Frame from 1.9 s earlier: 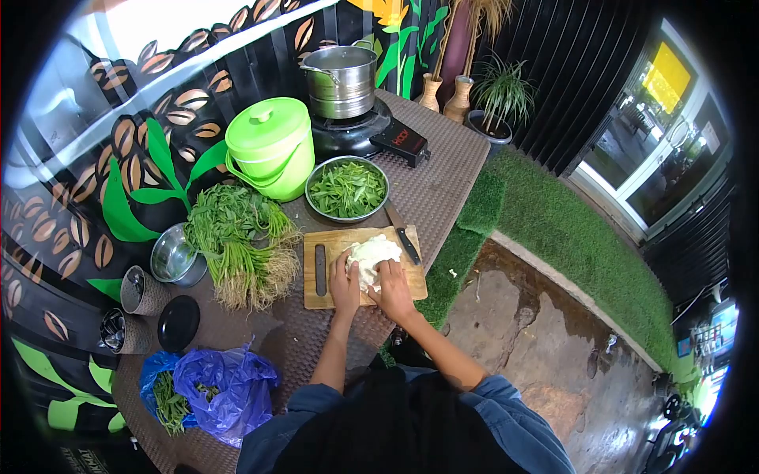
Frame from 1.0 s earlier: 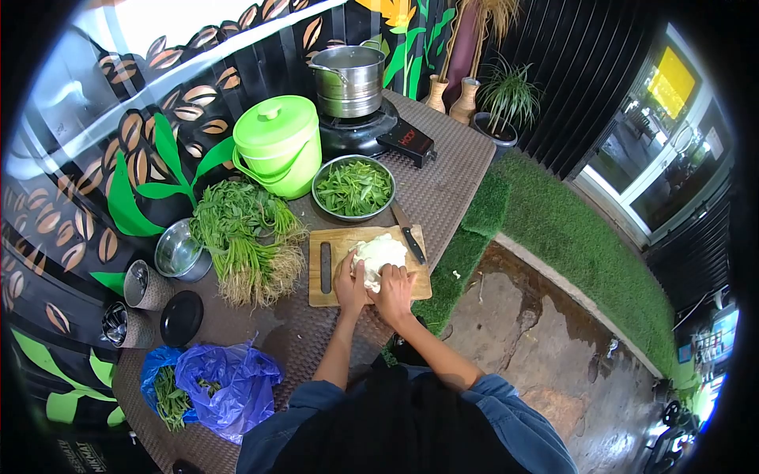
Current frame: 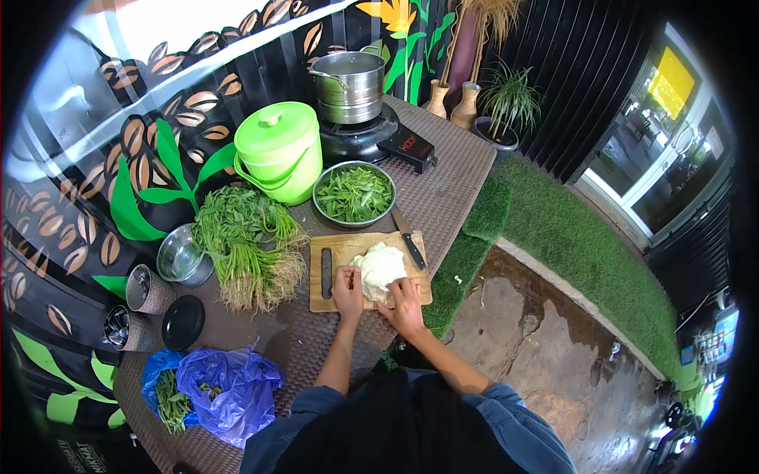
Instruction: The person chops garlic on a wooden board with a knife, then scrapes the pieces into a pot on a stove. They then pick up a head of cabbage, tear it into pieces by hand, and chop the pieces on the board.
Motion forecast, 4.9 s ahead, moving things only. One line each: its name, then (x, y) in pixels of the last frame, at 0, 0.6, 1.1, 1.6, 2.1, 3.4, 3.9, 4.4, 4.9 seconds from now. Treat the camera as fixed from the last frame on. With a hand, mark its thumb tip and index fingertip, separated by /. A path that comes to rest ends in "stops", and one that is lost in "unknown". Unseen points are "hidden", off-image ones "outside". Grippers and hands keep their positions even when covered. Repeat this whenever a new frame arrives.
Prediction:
pale cabbage head: (378, 269) (379, 269) (379, 268) (379, 269) (377, 272) (396, 258) (396, 257) (381, 263) (383, 268)
left hand: (357, 265)/(355, 269) (357, 266)/(356, 269) (357, 266)/(356, 270) (357, 266)/(355, 271) (356, 266)/(353, 273) (369, 243)/(368, 254) (364, 236)/(371, 244) (363, 253)/(365, 246) (362, 266)/(358, 266)
right hand: (379, 301)/(386, 284) (385, 301)/(388, 286) (384, 301)/(388, 286) (386, 303)/(389, 288) (384, 304)/(389, 288) (400, 262)/(407, 244) (404, 255)/(411, 234) (395, 284)/(402, 267) (392, 290)/(403, 269)

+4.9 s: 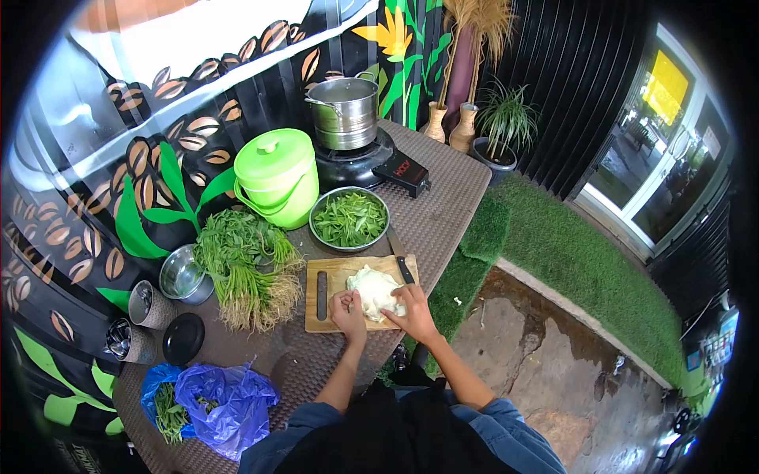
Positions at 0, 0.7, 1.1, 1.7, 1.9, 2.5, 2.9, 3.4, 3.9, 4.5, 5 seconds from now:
left hand: (355, 289)/(351, 290) (377, 294)/(374, 287) (372, 285)/(367, 274) (352, 292)/(350, 288) (349, 297)/(354, 296) (355, 286)/(358, 285) (384, 312)/(370, 281) (384, 323)/(372, 280) (386, 318)/(366, 276) stops
right hand: (383, 313)/(394, 293) (384, 318)/(385, 283) (379, 318)/(385, 283) (387, 296)/(379, 267) (390, 297)/(380, 274) (383, 313)/(382, 281) (383, 312)/(381, 283) (384, 313)/(380, 287) (384, 312)/(381, 288) (388, 314)/(387, 294) (395, 309)/(393, 293)

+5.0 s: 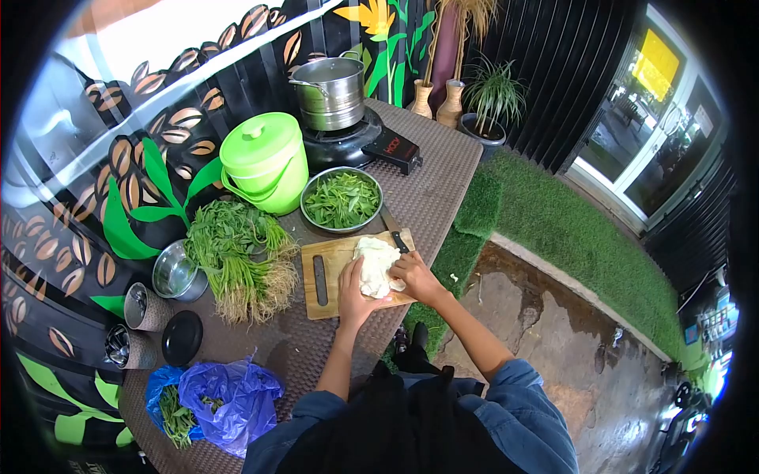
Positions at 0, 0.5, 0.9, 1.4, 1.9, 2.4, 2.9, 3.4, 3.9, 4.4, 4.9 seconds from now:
left hand: (388, 294)/(362, 254) (388, 295)/(378, 262) (387, 284)/(375, 268) (372, 263)/(373, 266) (373, 265)/(373, 268) (366, 272)/(371, 273) (370, 277)/(363, 268) (371, 284)/(365, 282) (383, 291)/(372, 272) (382, 297)/(384, 275) (383, 295)/(381, 266)

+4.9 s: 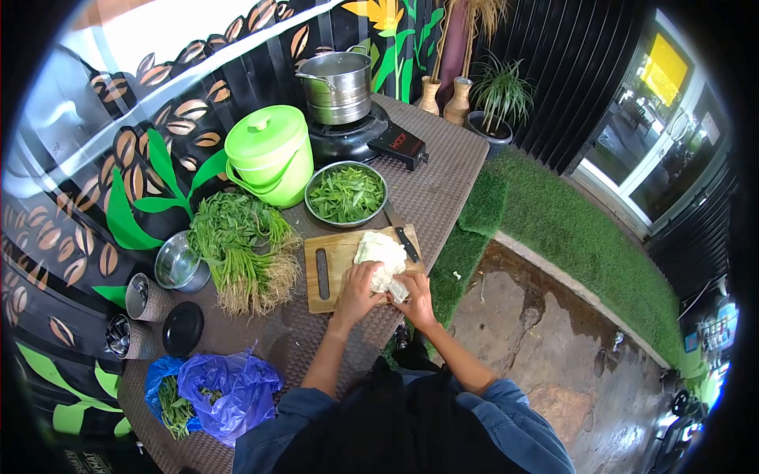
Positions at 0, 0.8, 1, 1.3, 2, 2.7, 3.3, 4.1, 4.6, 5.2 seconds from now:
right hand: (391, 293)/(395, 273) (389, 289)/(387, 270) (389, 291)/(387, 271) (389, 290)/(388, 271) (392, 290)/(395, 273) (399, 285)/(398, 274) (406, 284)/(403, 273) (402, 288)/(400, 272) (406, 288)/(399, 276) (408, 293)/(399, 280)

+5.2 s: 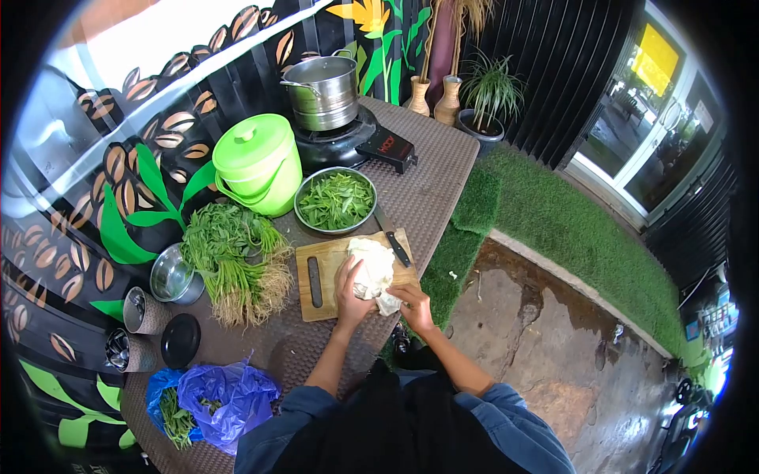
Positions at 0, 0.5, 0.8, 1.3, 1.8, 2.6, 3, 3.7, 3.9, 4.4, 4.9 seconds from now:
pale cabbage head: (371, 268) (368, 264) (368, 265) (367, 265) (363, 266) (376, 271) (378, 255) (377, 244) stops
left hand: (381, 289)/(366, 259) (372, 292)/(370, 278) (371, 293)/(368, 276) (373, 294)/(369, 281) (374, 291)/(368, 280) (380, 276)/(366, 254) (378, 242)/(366, 236) (380, 240)/(368, 235) (382, 240)/(368, 234) (379, 238)/(369, 238) (372, 228)/(366, 235)
right hand: (400, 298)/(391, 286) (397, 294)/(385, 282) (397, 296)/(384, 284) (398, 297)/(384, 285) (402, 296)/(383, 282) (389, 259)/(387, 249) (374, 266)/(383, 234) (376, 266)/(381, 242) (376, 266)/(383, 242) (375, 267)/(379, 238) (374, 266)/(372, 240)

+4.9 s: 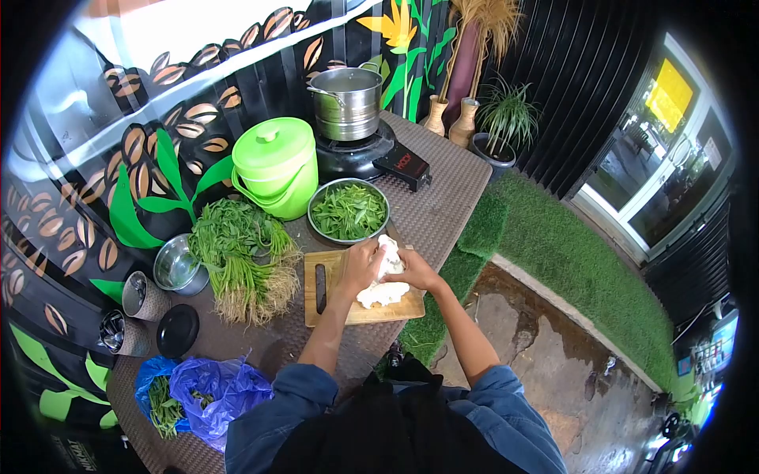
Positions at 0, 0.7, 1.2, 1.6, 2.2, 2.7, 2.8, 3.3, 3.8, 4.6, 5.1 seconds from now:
pale cabbage head: (387, 261) (374, 265) (370, 265) (377, 264) (370, 253) (364, 254) (365, 255) (365, 268) (362, 272) (384, 267) (375, 265)
left hand: (386, 242)/(378, 248) (377, 286)/(371, 255) (370, 284)/(366, 255) (377, 279)/(371, 253) (371, 274)/(363, 246) (364, 262)/(355, 239) (363, 263)/(356, 241) (353, 275)/(354, 264) (346, 260)/(342, 243) (371, 262)/(362, 251) (367, 260)/(359, 249)
right hand: (382, 279)/(382, 253) (374, 284)/(376, 258) (372, 279)/(369, 251) (377, 277)/(380, 253) (372, 270)/(373, 242) (367, 262)/(374, 239) (367, 262)/(376, 241) (379, 280)/(376, 265) (373, 281)/(379, 267) (406, 262)/(414, 247) (374, 270)/(381, 262)

